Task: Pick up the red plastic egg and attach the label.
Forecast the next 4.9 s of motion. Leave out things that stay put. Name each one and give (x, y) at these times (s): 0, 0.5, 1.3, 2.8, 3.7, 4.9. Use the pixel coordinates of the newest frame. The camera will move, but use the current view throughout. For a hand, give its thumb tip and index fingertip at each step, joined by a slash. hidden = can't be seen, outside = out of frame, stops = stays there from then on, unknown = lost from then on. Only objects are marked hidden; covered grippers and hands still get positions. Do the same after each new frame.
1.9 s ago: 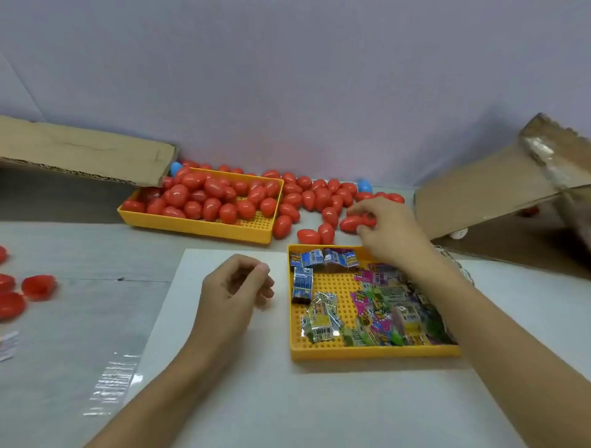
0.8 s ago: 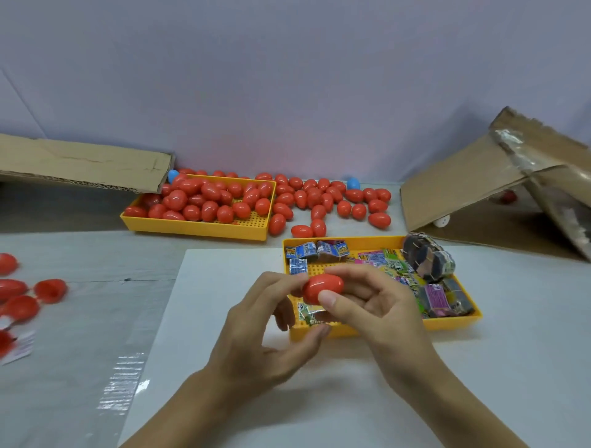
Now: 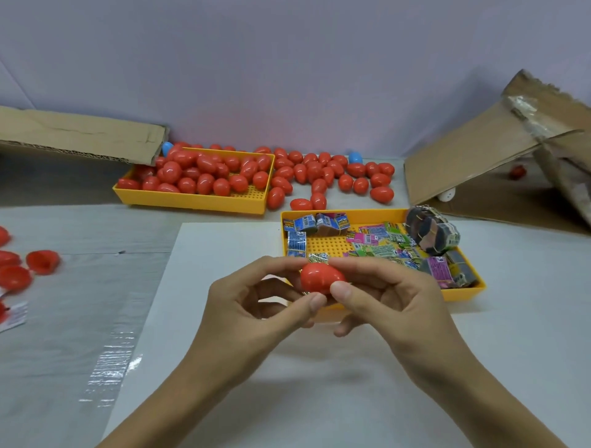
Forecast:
red plastic egg: (321, 278) (322, 287) (318, 279) (274, 253) (279, 254) (289, 265)
yellow label sleeve: hidden hidden hidden (338, 245) (344, 253) (327, 276)
pink label sleeve: hidden hidden hidden (322, 254) (324, 279) hidden
left hand: (319, 303)/(311, 261) (309, 281)/(320, 264) (319, 300)/(313, 263) (280, 262)/(286, 233) (301, 274)/(305, 262) (320, 288)/(333, 272)
right hand: (340, 290)/(328, 260) (330, 306)/(322, 276) (340, 296)/(335, 267) (327, 252)/(329, 234) (347, 261)/(344, 244) (323, 283)/(326, 219)

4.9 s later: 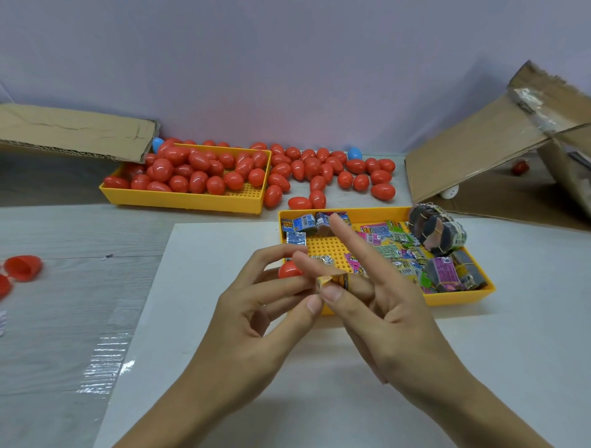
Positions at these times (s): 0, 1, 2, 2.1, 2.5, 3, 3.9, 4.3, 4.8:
red plastic egg: (290, 271) (288, 279) (288, 273) (291, 274) (295, 274) (304, 275) (303, 281) (304, 284) (306, 289)
yellow label sleeve: (331, 283) (328, 278) (321, 289) (321, 291) (327, 297) (332, 285) (327, 289) (328, 288) (332, 292)
left hand: (324, 296)/(337, 278) (321, 303)/(314, 298) (319, 303)/(316, 298) (319, 303)/(316, 303) (317, 304)/(318, 300) (317, 297)/(303, 227) (308, 300)/(311, 260) (312, 303)/(318, 264) (311, 302)/(319, 264)
right hand: (326, 290)/(329, 220) (328, 283)/(320, 266) (324, 290)/(316, 272) (319, 287)/(317, 272) (334, 289)/(326, 276) (337, 285)/(332, 267) (335, 284)/(326, 267) (339, 287)/(326, 268) (340, 286)/(326, 268)

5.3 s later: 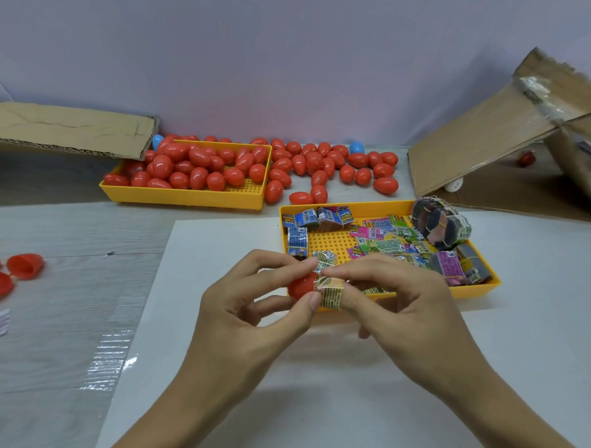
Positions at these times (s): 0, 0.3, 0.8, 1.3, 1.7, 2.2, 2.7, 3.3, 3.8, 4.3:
red plastic egg: (305, 286) (303, 286) (322, 288) (329, 291) (334, 295) (328, 289) (318, 285) (323, 278) hidden hidden
yellow label sleeve: (330, 293) (331, 290) (341, 295) (346, 298) (345, 299) (329, 289) (324, 283) (329, 277) hidden hidden
left hand: (314, 298)/(318, 256) (314, 296)/(313, 257) (321, 301)/(319, 265) (329, 312)/(327, 257) (334, 312)/(328, 263) (319, 292)/(330, 286) (321, 309)/(325, 254) (323, 307)/(314, 264) unknown
right hand: (335, 286)/(321, 273) (343, 278)/(331, 271) (335, 277)/(319, 270) (348, 280)/(321, 284) (347, 282)/(322, 284) (318, 314)/(341, 226) (331, 289)/(322, 275) (350, 275)/(333, 253) unknown

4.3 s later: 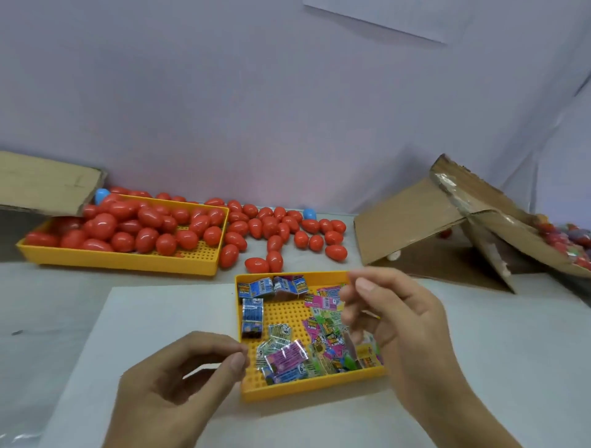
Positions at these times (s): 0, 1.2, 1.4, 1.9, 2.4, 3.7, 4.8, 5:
red plastic egg: (166, 244) (288, 350) (294, 395) (288, 372) (284, 381) (262, 365) (247, 362) (254, 376)
left hand: (246, 364)/(243, 344) (291, 370)/(292, 328) (298, 418)/(301, 355) (258, 377)/(274, 371) (280, 406)/(276, 358) (269, 391)/(261, 346) (263, 379)/(285, 387) (293, 406)/(279, 414)
right hand: (354, 296)/(340, 286) (324, 338)/(313, 341) (307, 370)/(296, 382) (296, 392)/(289, 353) (309, 386)/(297, 359) (315, 327)/(316, 317) (308, 380)/(306, 339) (307, 379)/(306, 343)

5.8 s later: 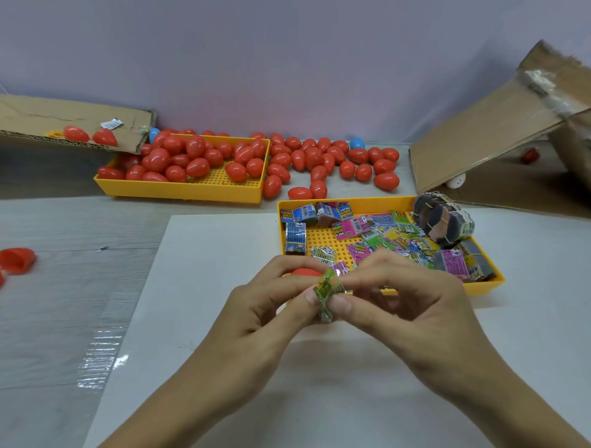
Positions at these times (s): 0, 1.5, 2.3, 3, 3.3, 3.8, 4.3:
red plastic egg: (307, 274) (292, 271) (304, 280) (306, 284) (301, 283) (304, 275) (320, 290)
green label sleeve: (328, 292) (335, 289) (333, 277) (333, 283) (329, 285) (330, 282) (344, 297)
left hand: (320, 293)/(350, 292) (320, 296)/(331, 294) (324, 303)/(325, 246) (327, 301)/(329, 247) (323, 295)/(327, 240) (316, 292)/(309, 246) (324, 306)/(324, 261)
right hand: (332, 312)/(323, 290) (350, 290)/(345, 304) (344, 285)/(335, 299) (343, 285)/(330, 293) (341, 292)/(330, 295) (364, 265)/(342, 269) (346, 290)/(315, 293)

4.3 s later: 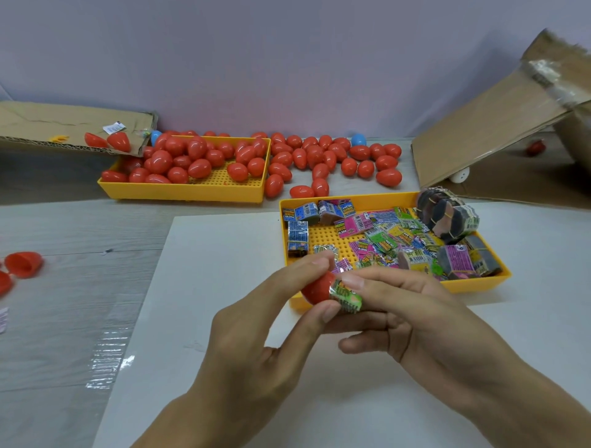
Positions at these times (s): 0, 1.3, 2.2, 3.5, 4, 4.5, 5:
red plastic egg: (322, 288) (340, 300) (330, 286) (332, 272) hidden hidden hidden
green label sleeve: (346, 295) (356, 305) (338, 286) (336, 272) hidden hidden hidden
left hand: (327, 304)/(326, 258) (344, 316)/(344, 260) (338, 309)/(331, 249) (330, 296)/(321, 261) unknown
right hand: (348, 288)/(318, 291) (351, 282)/(322, 292) (344, 286)/(335, 274) (345, 301)/(349, 255) unknown

